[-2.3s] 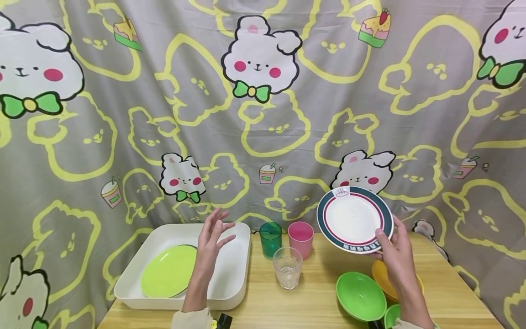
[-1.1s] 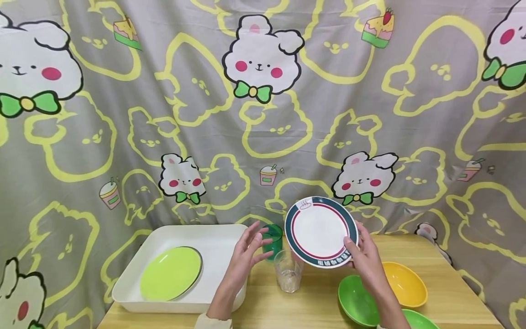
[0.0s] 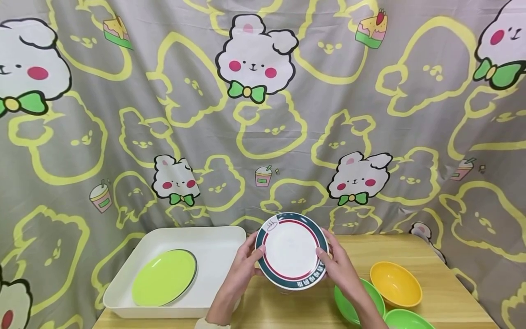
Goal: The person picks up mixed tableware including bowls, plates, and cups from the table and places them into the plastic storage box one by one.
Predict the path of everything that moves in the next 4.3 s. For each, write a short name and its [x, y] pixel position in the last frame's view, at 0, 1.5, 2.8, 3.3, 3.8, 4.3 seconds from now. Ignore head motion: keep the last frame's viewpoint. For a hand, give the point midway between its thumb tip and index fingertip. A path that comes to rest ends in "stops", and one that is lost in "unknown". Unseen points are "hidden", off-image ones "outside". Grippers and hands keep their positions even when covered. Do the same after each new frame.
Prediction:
white plate with teal and red rim: [292, 250] [281, 249] [205, 247] [182, 250] [166, 256] [162, 264]
left hand: [264, 239] [253, 238] [177, 245] [153, 250] [135, 256] [132, 262]
right hand: [321, 239] [316, 242] [340, 267] [362, 262] [379, 260] [391, 264]

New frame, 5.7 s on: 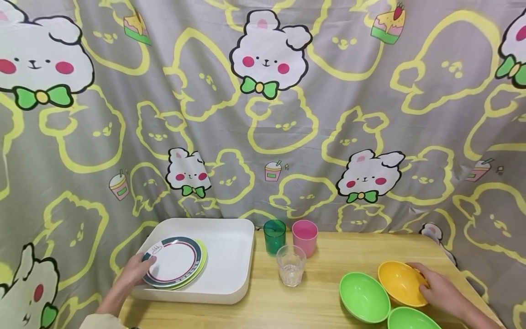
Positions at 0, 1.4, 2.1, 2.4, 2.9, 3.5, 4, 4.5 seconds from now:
yellow plastic bowl: [404, 283] [406, 270] [392, 255] [388, 251] [375, 246] [366, 243] [352, 240] [340, 241]
right hand: [416, 277] [423, 263] [413, 249] [407, 244] [396, 239] [386, 237] [372, 233] [361, 233]

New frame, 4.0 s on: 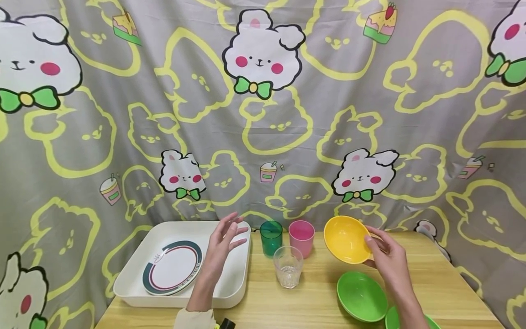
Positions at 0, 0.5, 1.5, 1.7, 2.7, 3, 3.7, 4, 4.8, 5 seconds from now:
yellow plastic bowl: [348, 239] [337, 241] [304, 251] [301, 254] [299, 256] [297, 254] [268, 245] [252, 235] [232, 233] [229, 235]
left hand: [236, 219] [245, 222] [277, 236] [279, 237] [284, 243] [281, 241] [252, 234] [236, 229] [217, 227] [214, 229]
right hand: [368, 232] [357, 233] [323, 243] [319, 245] [317, 247] [315, 246] [326, 247] [334, 253] [351, 273] [355, 276]

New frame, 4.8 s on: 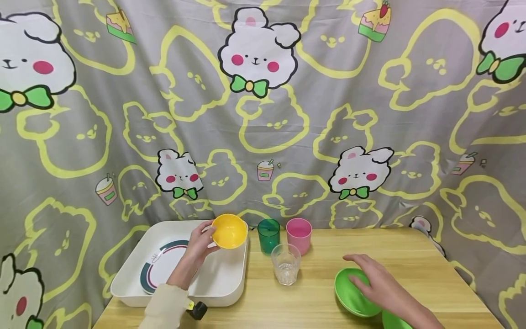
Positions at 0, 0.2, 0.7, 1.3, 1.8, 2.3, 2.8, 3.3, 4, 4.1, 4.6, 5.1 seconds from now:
yellow plastic bowl: [229, 231] [226, 234] [223, 236] [221, 242] stops
green plastic bowl: [358, 292] [358, 292] [358, 292] [358, 292] [360, 292] [359, 293] [362, 289] [372, 276] [365, 262] [363, 260] [344, 252] [328, 250]
left hand: [214, 226] [212, 228] [209, 230] [208, 237] [208, 240] [207, 239] [208, 231] [206, 230] [223, 231] [227, 230] [244, 229] [257, 231]
right hand: [348, 269] [352, 272] [357, 275] [358, 281] [364, 281] [366, 282] [370, 276] [386, 264] [383, 254] [380, 252] [365, 247] [348, 245]

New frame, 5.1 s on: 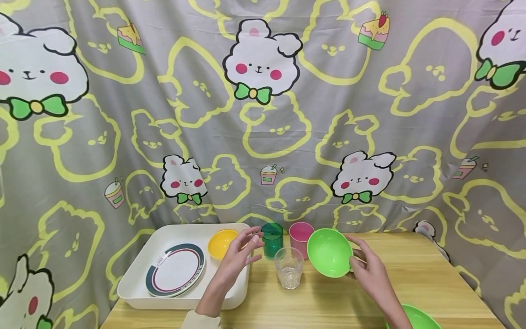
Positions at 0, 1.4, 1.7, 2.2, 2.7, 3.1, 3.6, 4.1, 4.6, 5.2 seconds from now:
green plastic bowl: [330, 252] [302, 258] [300, 260] [299, 263] [298, 263] [288, 253] [270, 244] [249, 242] [232, 238] [221, 236]
left hand: [260, 234] [282, 244] [283, 247] [283, 251] [282, 250] [272, 242] [254, 234] [234, 236] [217, 231] [206, 231]
right hand: [351, 248] [322, 251] [320, 252] [318, 255] [316, 256] [323, 260] [344, 274] [363, 292] [377, 307] [393, 317]

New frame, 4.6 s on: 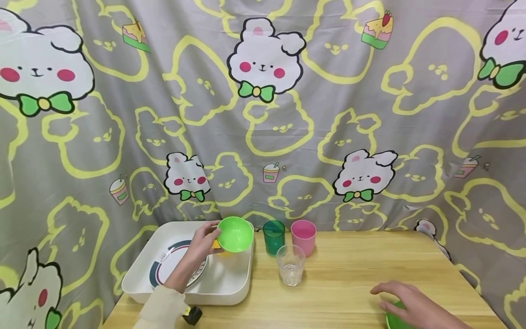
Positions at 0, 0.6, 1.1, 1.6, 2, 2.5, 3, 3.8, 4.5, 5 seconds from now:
green plastic bowl: [235, 235] [224, 233] [225, 236] [226, 237] [226, 241] stops
green plastic bowl: [407, 319] [407, 319] [407, 319] [407, 319] [408, 316] [401, 314] [401, 303] [399, 284] [389, 259] [374, 246]
left hand: [220, 228] [209, 228] [211, 230] [212, 229] [210, 236] [210, 238] [208, 233] [206, 231] [213, 224] [217, 221]
right hand: [378, 303] [393, 313] [400, 312] [402, 314] [404, 317] [404, 312] unknown

